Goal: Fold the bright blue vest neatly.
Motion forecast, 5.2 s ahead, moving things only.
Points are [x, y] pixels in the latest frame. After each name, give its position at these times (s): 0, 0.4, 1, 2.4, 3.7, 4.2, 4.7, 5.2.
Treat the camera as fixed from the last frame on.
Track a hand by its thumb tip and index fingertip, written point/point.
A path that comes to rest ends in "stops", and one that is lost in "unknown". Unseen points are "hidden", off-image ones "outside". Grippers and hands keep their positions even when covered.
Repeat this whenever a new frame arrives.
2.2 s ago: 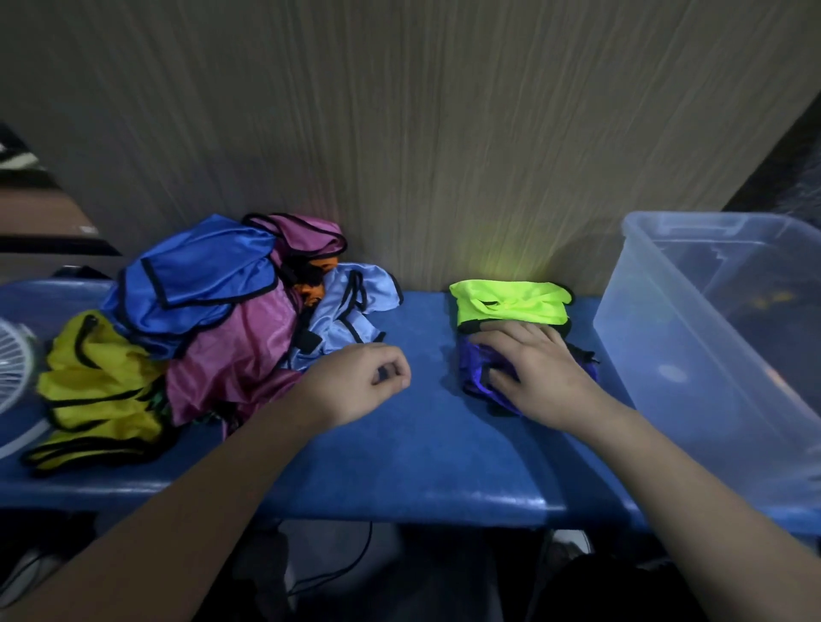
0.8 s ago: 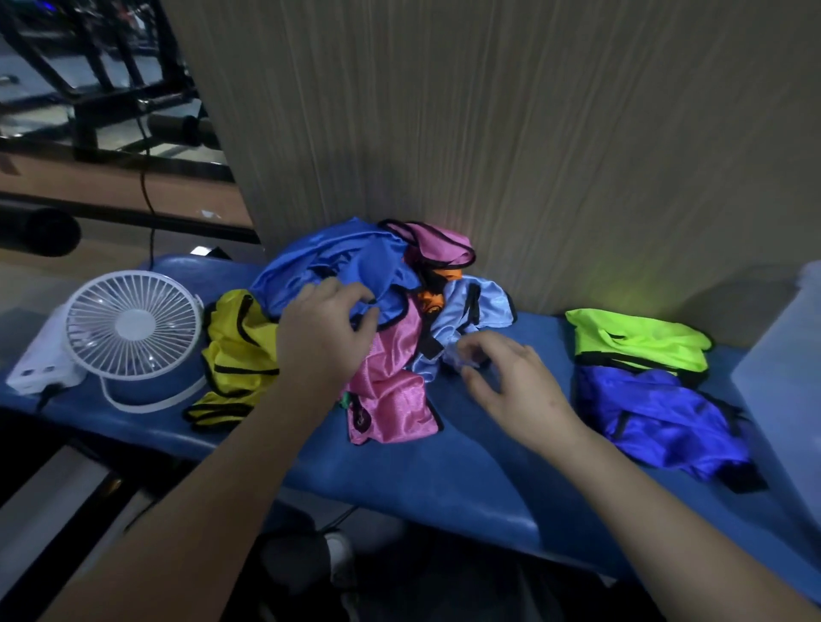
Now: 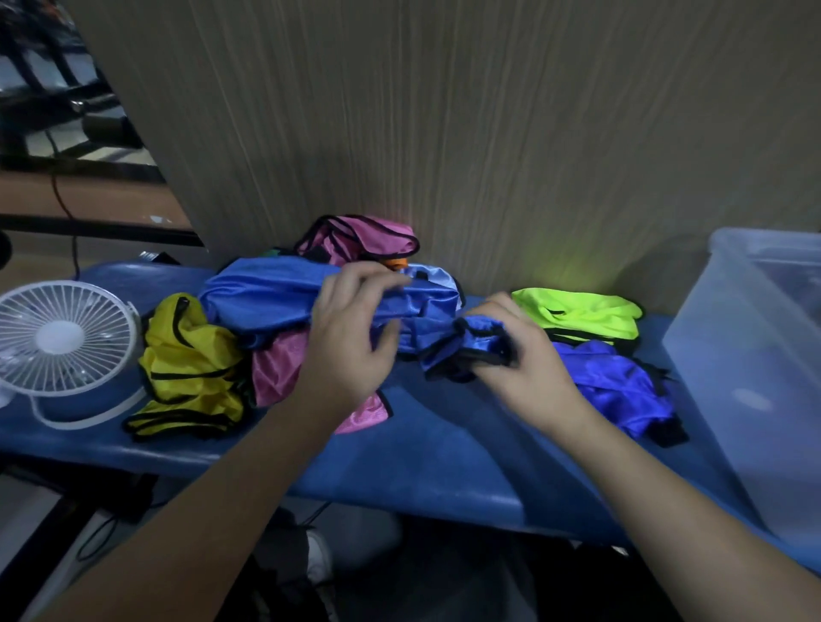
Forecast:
bright blue vest with black trim: [314, 298] [358, 328] [521, 518] [572, 480] [524, 420] [514, 436] [528, 435] [521, 454]
left hand: [397, 320]/[403, 284] [475, 366]/[446, 359] [604, 500]/[561, 494] [491, 441]/[476, 431] [484, 336]/[481, 337] [425, 351]/[473, 332] [453, 328]/[437, 332] [504, 392]/[504, 288]
right hand: [466, 356]/[454, 334] [555, 363]/[566, 345] [603, 337]/[633, 322] [572, 357]/[569, 329] [568, 313]/[555, 333] [572, 324]/[560, 323] [595, 301]/[569, 316] [527, 329]/[511, 336]

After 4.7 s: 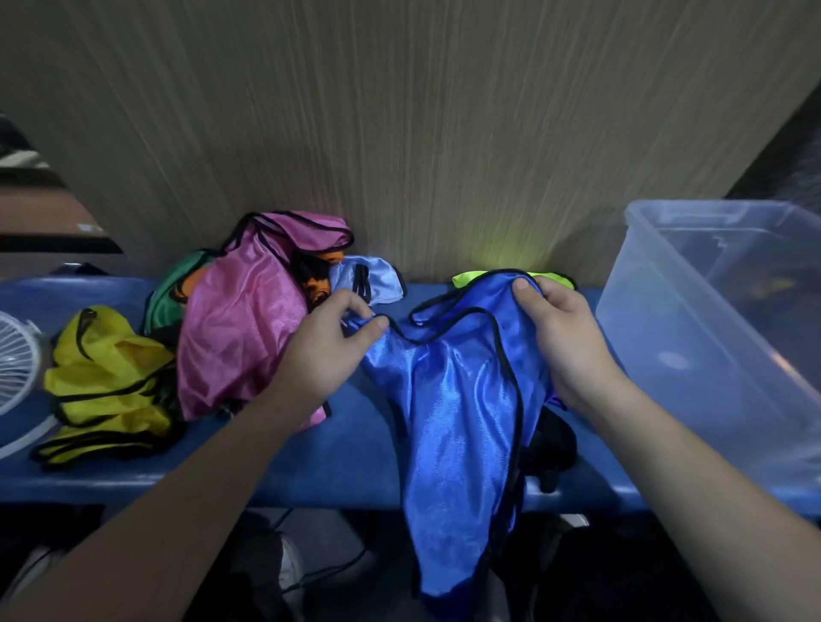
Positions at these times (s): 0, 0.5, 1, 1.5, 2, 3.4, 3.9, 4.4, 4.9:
bright blue vest with black trim: [459, 417] [451, 437] [403, 436] [400, 431] [439, 446] [407, 448] [418, 451] [393, 398] [414, 399]
left hand: [384, 318]/[368, 323] [438, 377]/[430, 273] [364, 289]/[367, 301] [346, 289]/[352, 289] [411, 360]/[435, 283] [347, 308]/[336, 308] [430, 397]/[442, 318] [350, 295]/[345, 292] [422, 361]/[438, 298]
right hand: [517, 280]/[496, 296] [453, 312]/[440, 321] [414, 419]/[417, 368] [444, 372]/[424, 358] [438, 353]/[439, 347] [429, 398]/[418, 357] [427, 371]/[416, 345] [431, 380]/[443, 347] [442, 349]/[436, 339]

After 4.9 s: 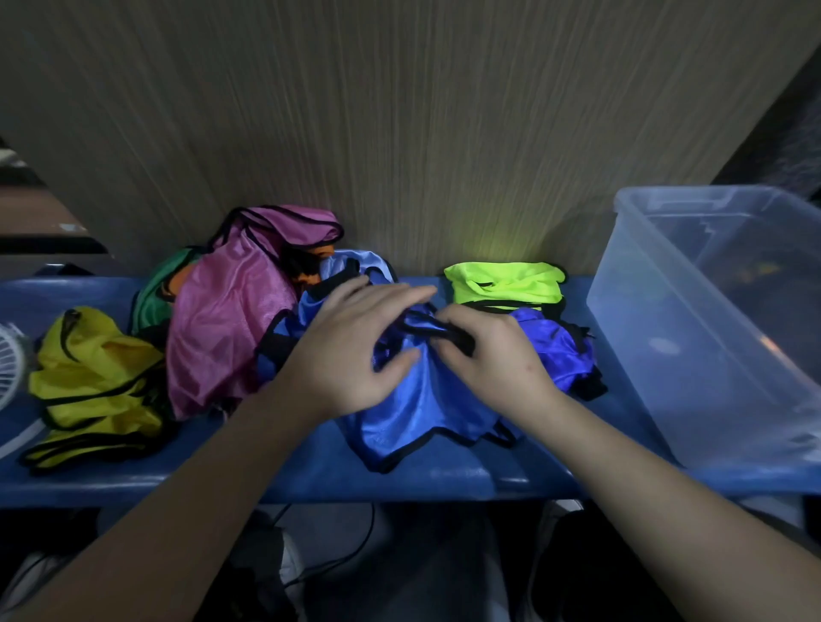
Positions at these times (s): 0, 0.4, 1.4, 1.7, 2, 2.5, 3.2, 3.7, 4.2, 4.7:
bright blue vest with black trim: [408, 391] [385, 367] [406, 423] [442, 484] [449, 466] [440, 452] [439, 446] [436, 460] [433, 471] [426, 488]
left hand: [415, 353]/[429, 290] [374, 317]/[378, 311] [429, 377]/[407, 385] [449, 411]/[438, 408] [427, 382]/[424, 375] [399, 354]/[404, 347] [407, 333]/[413, 313] [414, 339]/[421, 322] [433, 351]/[406, 363] [380, 367]/[373, 356]
right hand: [435, 340]/[428, 330] [455, 367]/[462, 359] [450, 329]/[448, 326] [446, 341]/[444, 337] [445, 360]/[427, 352] [435, 359]/[445, 326] [443, 326]/[448, 327] [429, 338]/[437, 376] [421, 352]/[421, 372] [459, 391]/[467, 389]

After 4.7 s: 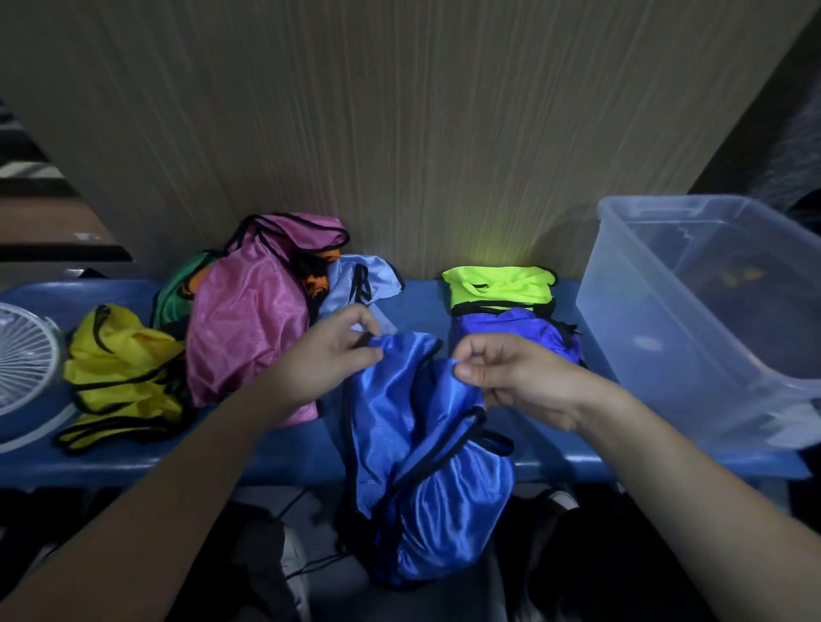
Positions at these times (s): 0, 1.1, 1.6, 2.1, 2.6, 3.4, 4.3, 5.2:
bright blue vest with black trim: [423, 462] [442, 487] [434, 489] [430, 451] [425, 449] [471, 506] [524, 528] [459, 507]
left hand: [383, 356]/[376, 345] [364, 360]/[371, 351] [318, 392]/[316, 377] [307, 327]/[301, 322] [316, 282]/[308, 295] [289, 199]/[248, 200] [201, 171]/[173, 188] [160, 157]/[217, 180]
right hand: [452, 375]/[460, 374] [576, 291]/[572, 297] [520, 345]/[529, 317] [577, 277]/[578, 283] [541, 273]/[555, 296] [675, 231]/[694, 244] [818, 147]/[811, 193] [720, 165]/[710, 188]

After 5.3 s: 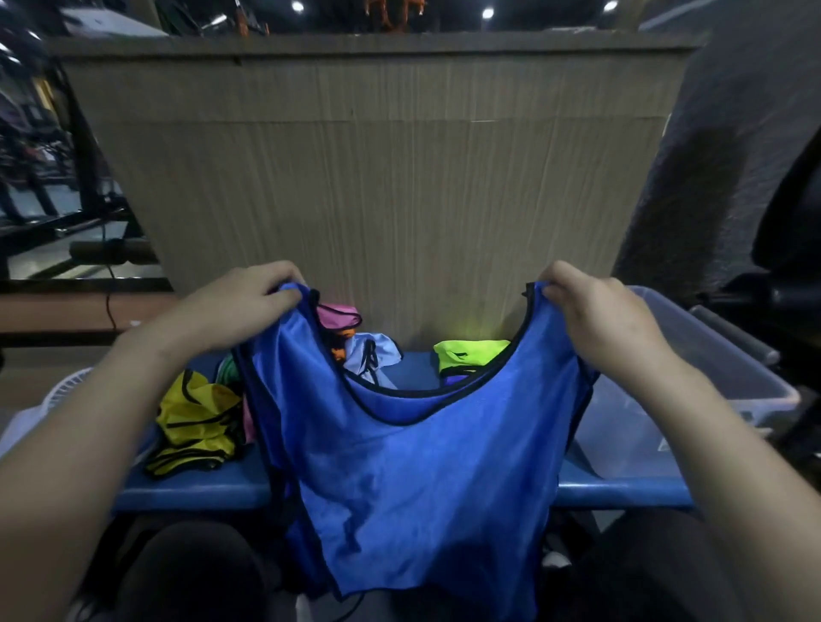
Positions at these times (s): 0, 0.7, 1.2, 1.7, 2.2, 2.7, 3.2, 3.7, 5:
bright blue vest with black trim: [423, 468] [422, 471] [410, 474] [415, 477] [414, 471] [420, 468] [410, 478] [405, 484] [401, 504]
left hand: [298, 292]/[305, 299] [304, 297]/[294, 294] [275, 328]/[283, 337] [287, 355]/[314, 343] [279, 341]/[281, 338] [262, 352]/[290, 346] [295, 365]/[347, 338] [366, 388]/[429, 350] [369, 421]/[427, 395]
right hand: [551, 284]/[550, 290] [527, 305]/[547, 303] [536, 328]/[526, 348] [537, 351]/[518, 346] [547, 330]/[534, 335] [565, 332]/[547, 333] [510, 371]/[491, 347] [415, 381]/[403, 358] [414, 417]/[438, 401]

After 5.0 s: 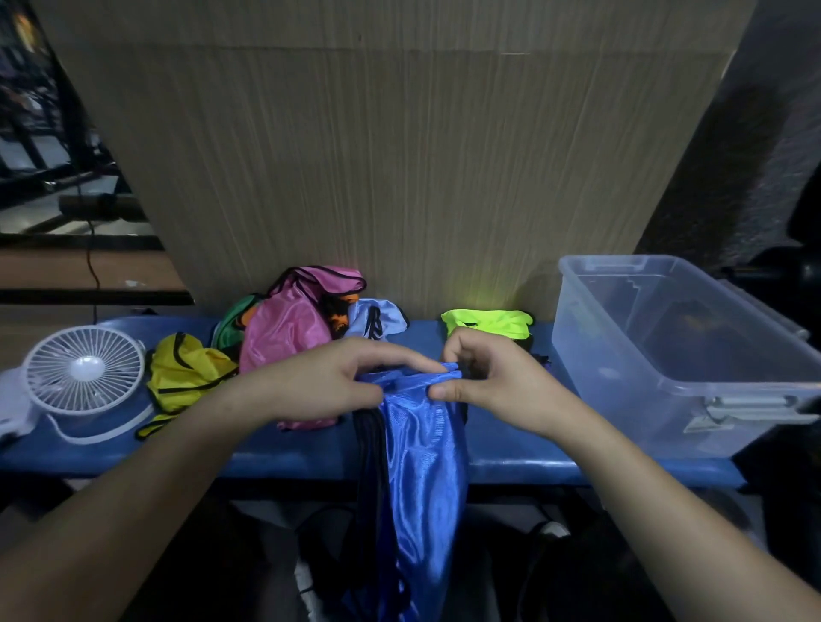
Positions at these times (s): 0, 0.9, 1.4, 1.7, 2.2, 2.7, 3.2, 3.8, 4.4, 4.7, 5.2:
bright blue vest with black trim: [410, 487] [432, 486] [393, 465] [418, 454] [421, 431] [413, 408] [419, 408] [421, 376] [418, 322] [419, 348] [427, 414]
left hand: [377, 396]/[443, 369] [422, 380]/[418, 372] [384, 320]/[394, 322] [362, 298]/[370, 300] [349, 272]/[352, 279] [365, 211]/[366, 216] [372, 259]/[377, 262] [366, 202]/[369, 204] [364, 138]/[365, 137] [371, 162]/[374, 161] [400, 302]/[400, 302]
right hand: [426, 393]/[454, 376] [413, 365]/[441, 369] [428, 454]/[459, 437] [442, 436]/[460, 413] [458, 382]/[479, 375] [454, 335]/[465, 327] [468, 365]/[479, 362] [459, 306]/[467, 305] [449, 237]/[452, 236] [456, 258]/[459, 253] [482, 341]/[477, 332]

